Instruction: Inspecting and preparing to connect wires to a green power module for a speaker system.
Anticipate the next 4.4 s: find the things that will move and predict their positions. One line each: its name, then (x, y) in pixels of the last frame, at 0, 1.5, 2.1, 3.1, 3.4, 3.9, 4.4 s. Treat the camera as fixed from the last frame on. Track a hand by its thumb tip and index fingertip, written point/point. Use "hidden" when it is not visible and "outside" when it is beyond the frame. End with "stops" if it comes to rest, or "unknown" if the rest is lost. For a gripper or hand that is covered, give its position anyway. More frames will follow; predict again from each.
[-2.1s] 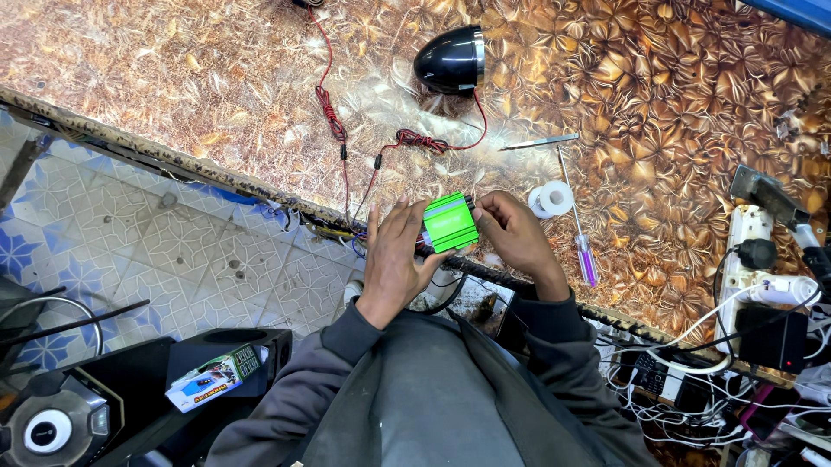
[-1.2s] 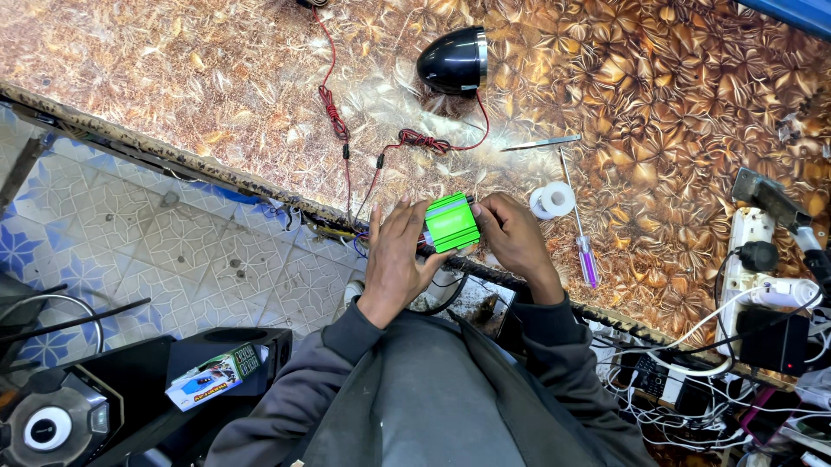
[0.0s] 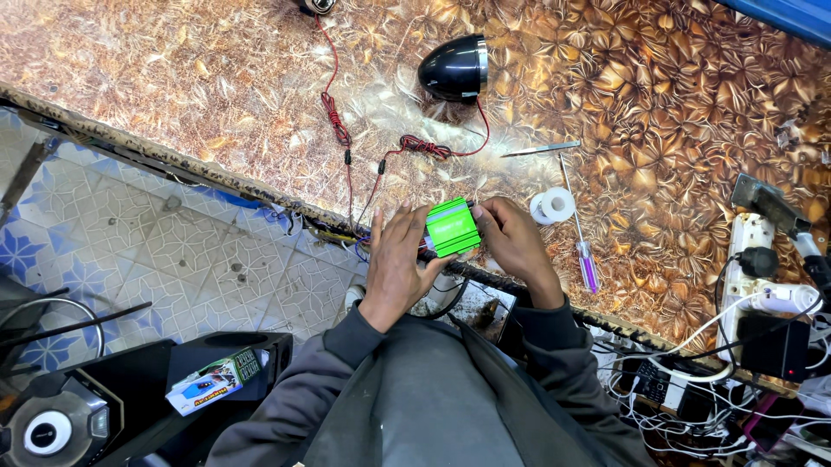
left hand: (456, 260)/(429, 207) (456, 261)/(428, 207) (453, 262)/(428, 207) (455, 262)/(429, 207) (454, 263)/(428, 208) (454, 263)/(427, 206) (320, 240)/(318, 230)

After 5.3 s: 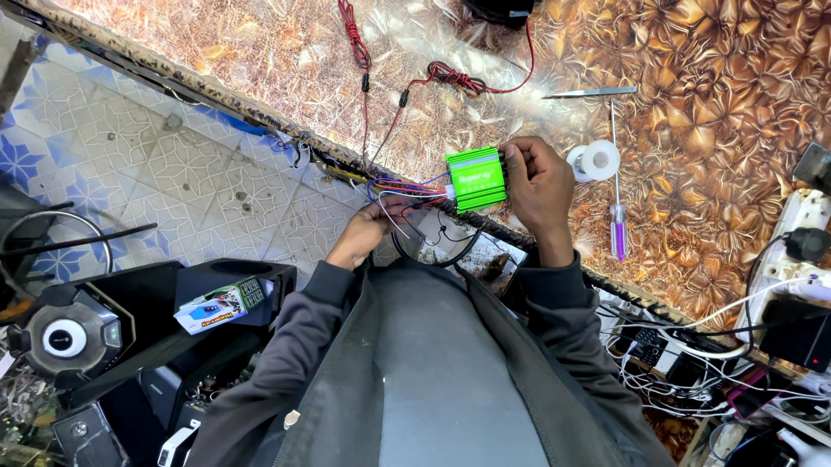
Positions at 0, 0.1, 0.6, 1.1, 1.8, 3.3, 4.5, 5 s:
bundle of multicolored wires: (405, 195) (405, 193) (404, 192) (405, 193) (401, 194) (442, 195) (442, 195) hidden
left hand: (394, 223)/(405, 197) (388, 220)/(399, 199) (362, 201)/(378, 192) (361, 214)/(374, 200) (354, 216)/(366, 204) (472, 218)/(454, 153) (475, 216)/(456, 149) (471, 214)/(455, 145)

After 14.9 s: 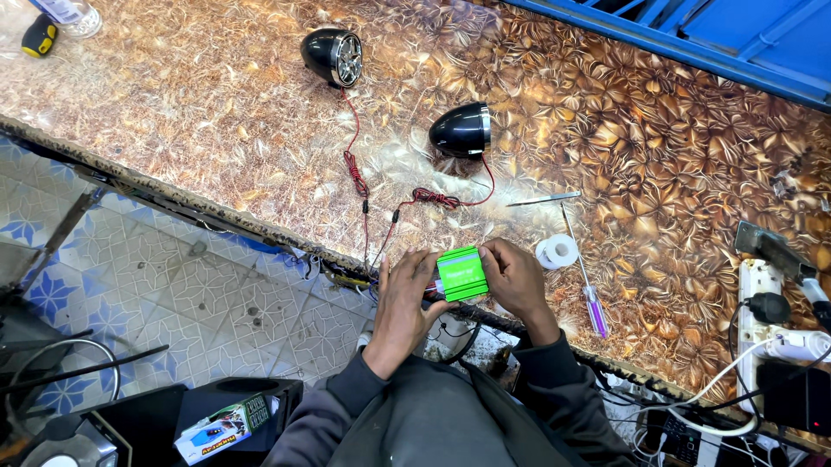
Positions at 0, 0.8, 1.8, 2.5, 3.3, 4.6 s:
left hand: (454, 306)/(439, 253) (452, 305)/(439, 252) (454, 305)/(439, 252) (456, 304)/(439, 251) (459, 305)/(437, 253) (365, 334)/(347, 275)
right hand: (480, 251)/(481, 255) (483, 251)/(483, 256) (482, 249)/(480, 255) (480, 250)/(479, 253) (480, 248)/(476, 250) (495, 245)/(494, 228)

